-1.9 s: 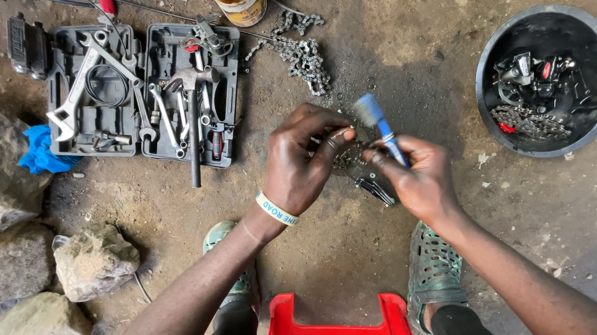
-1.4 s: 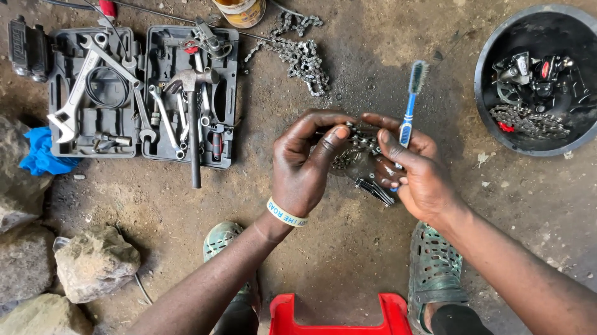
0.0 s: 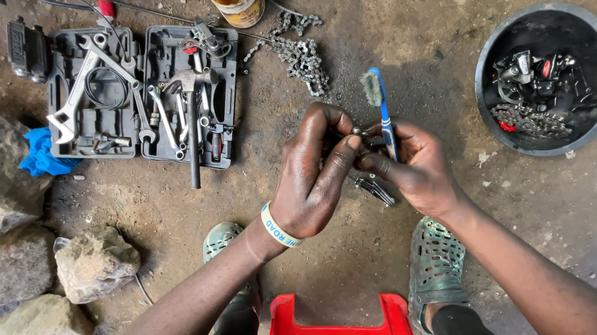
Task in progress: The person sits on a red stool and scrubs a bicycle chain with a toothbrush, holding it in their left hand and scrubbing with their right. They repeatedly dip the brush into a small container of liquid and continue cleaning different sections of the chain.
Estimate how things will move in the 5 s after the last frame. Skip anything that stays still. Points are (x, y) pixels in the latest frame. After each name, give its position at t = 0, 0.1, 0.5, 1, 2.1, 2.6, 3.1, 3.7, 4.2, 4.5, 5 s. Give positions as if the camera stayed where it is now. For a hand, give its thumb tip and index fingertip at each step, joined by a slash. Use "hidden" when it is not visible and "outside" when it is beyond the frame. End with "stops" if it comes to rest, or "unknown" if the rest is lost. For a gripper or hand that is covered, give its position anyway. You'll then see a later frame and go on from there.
blue and white toothbrush: (385, 123) (386, 126) (404, 114) (406, 123) (416, 123) (405, 132) (371, 143) (341, 136) (385, 140) (512, 192) (445, 255)
short length of bicycle chain: (362, 140) (359, 137) (349, 134) (356, 145) (366, 157) (339, 151) (315, 177) (318, 158) (326, 174) (359, 205) (403, 317)
left hand: (347, 139)/(347, 137) (347, 135)/(342, 134) (315, 150)/(312, 149) (370, 148)/(369, 129) (363, 166)/(364, 154) (361, 171)/(352, 152) (324, 196)/(324, 208) (314, 183)/(328, 170) (322, 178)/(339, 169) (361, 256)/(383, 183) outside/(440, 197)
right hand: (359, 162)/(362, 140) (367, 157)/(360, 134) (377, 133)/(377, 114) (370, 143)/(376, 118) (381, 142)/(396, 144) (367, 157)/(361, 140) (386, 165)/(377, 144) (344, 153)/(353, 170) (409, 149)/(399, 137) (536, 244)/(503, 193) (472, 306)/(453, 283)

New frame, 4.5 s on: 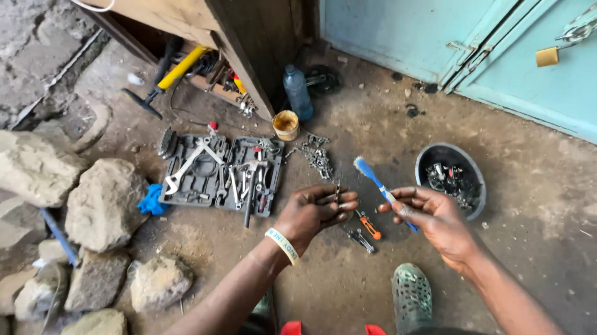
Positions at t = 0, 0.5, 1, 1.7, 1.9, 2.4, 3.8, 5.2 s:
blue and white toothbrush: (385, 193) (361, 203) (354, 220) (350, 204) (359, 220) (349, 205) (374, 203) (401, 166)
short length of bicycle chain: (338, 194) (342, 194) (324, 168) (334, 174) (311, 167) (335, 187) (319, 177) (322, 189)
left hand: (338, 207)/(346, 189) (349, 201)/(348, 172) (332, 187)/(329, 156) (342, 188)/(341, 157) (317, 180)/(314, 146) (336, 195)/(338, 162) (322, 191)/(325, 156) (316, 181)/(320, 177)
right hand: (392, 207)/(386, 196) (369, 217)/(366, 215) (358, 237)/(360, 238) (357, 222)/(358, 224) (367, 236)/(365, 241) (353, 224)/(351, 230) (386, 218)/(380, 226) (368, 172)/(369, 189)

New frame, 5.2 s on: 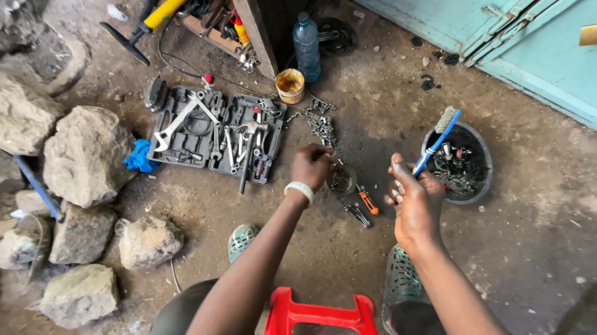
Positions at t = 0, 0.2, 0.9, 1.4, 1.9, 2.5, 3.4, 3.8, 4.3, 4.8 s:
blue and white toothbrush: (428, 153) (432, 157) (389, 163) (343, 175) (342, 179) (369, 161) (364, 136) (390, 146) (371, 165) (363, 176)
short length of bicycle chain: (333, 166) (333, 162) (342, 171) (324, 188) (317, 176) (358, 181) (365, 166) (379, 170) (361, 179) (360, 159)
left hand: (328, 157)/(332, 153) (327, 165)/(332, 155) (335, 172)/(335, 168) (322, 192)/(321, 193) (310, 179)/(311, 178) (364, 184)/(364, 179) (362, 149)/(368, 145) (362, 147)/(370, 150) (343, 143)/(348, 144) (338, 147)/(345, 146)
right hand: (391, 156)/(389, 173) (395, 160)/(392, 178) (377, 170)/(377, 181) (348, 181)/(351, 181) (350, 184)/(351, 181) (377, 177)/(373, 169) (380, 173)/(374, 167) (394, 162)/(391, 158) (383, 179)/(380, 175) (374, 187)/(369, 183)

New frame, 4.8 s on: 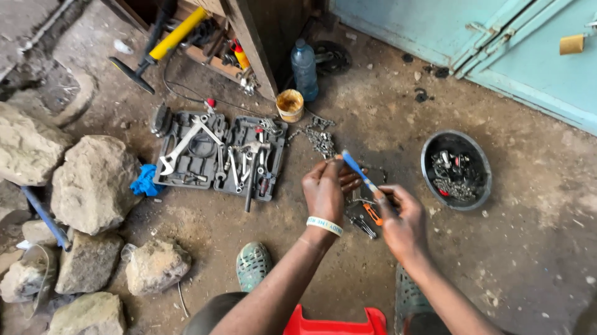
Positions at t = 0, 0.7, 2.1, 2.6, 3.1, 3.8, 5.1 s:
blue and white toothbrush: (369, 184) (394, 173) (375, 178) (389, 185) (381, 182) (406, 183) (398, 179)
short length of bicycle chain: (366, 168) (358, 177) (357, 179) (354, 163) (354, 174) (347, 162) (360, 178)
left hand: (344, 158)/(350, 157) (347, 158)/(353, 163) (360, 167)/(360, 158) (351, 165)/(351, 155) (356, 172)/(356, 162) (348, 167)/(350, 157) (363, 181)/(364, 173)
right hand: (380, 194)/(375, 191) (394, 194)/(394, 190) (384, 186)/(380, 199) (397, 192)/(393, 204) (391, 188)/(387, 203) (411, 191)/(408, 204) (409, 187)/(404, 192)

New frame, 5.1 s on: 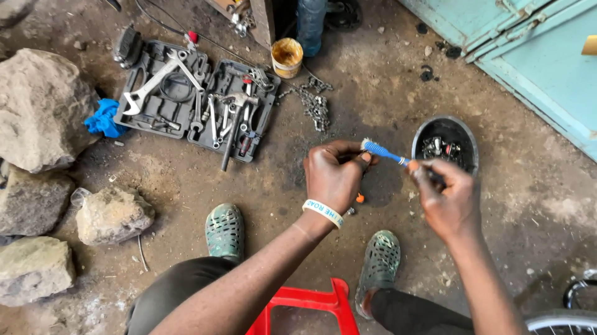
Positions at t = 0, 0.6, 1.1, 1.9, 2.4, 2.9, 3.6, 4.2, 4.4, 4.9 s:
blue and white toothbrush: (403, 161) (427, 152) (430, 161) (405, 164) (415, 167) (459, 156) (401, 155) (400, 167) (380, 165) (337, 168)
short length of bicycle chain: (366, 154) (375, 151) (380, 160) (374, 159) (377, 164) (378, 160) (380, 153) (355, 130) (357, 132) (336, 122)
left hand: (368, 158)/(370, 150) (366, 159)/(375, 148) (367, 166)/(384, 157) (368, 167)/(383, 155) (374, 165)/(383, 155) (367, 169)/(386, 159) (383, 149)/(388, 140) (357, 127)/(361, 116) (355, 125)/(362, 117) (339, 123)/(347, 118)
right hand: (413, 171)/(406, 176) (431, 161)/(430, 158) (438, 159)/(435, 168) (420, 160)/(429, 179) (431, 162)/(444, 180) (468, 151)/(467, 162) (411, 153)/(399, 173) (406, 168)/(396, 185) (387, 169)/(387, 177) (339, 177)/(343, 176)

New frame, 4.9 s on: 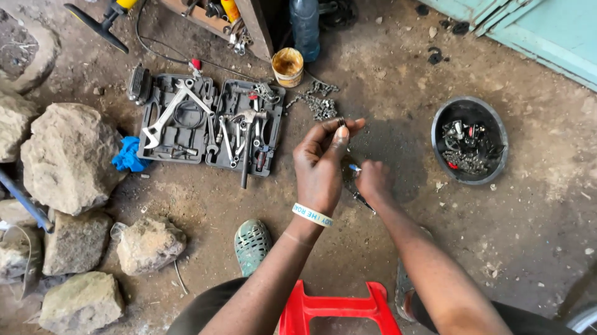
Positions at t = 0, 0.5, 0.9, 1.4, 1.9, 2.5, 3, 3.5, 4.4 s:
blue and white toothbrush: (355, 168) (380, 157) (410, 143) (388, 161) (391, 175) (398, 164) (401, 149) (422, 148) (394, 162)
short length of bicycle chain: (343, 128) (368, 149) (360, 148) (373, 157) (368, 163) (379, 155) (383, 152) (380, 153) (365, 143)
left hand: (347, 129)/(354, 123) (365, 135)/(370, 132) (348, 131)/(360, 133) (364, 150)/(375, 146) (361, 149)/(374, 140) (369, 137)/(381, 136) (370, 134)/(384, 133) (362, 137)/(365, 130) (358, 135)/(362, 126)
right hand: (359, 177)/(363, 176) (349, 173)/(354, 171) (423, 154)/(417, 150) (400, 171)/(398, 173) (402, 181)/(402, 185) (410, 174)/(408, 180) (388, 172)/(396, 154) (394, 163)/(403, 157) (404, 169)/(399, 178)

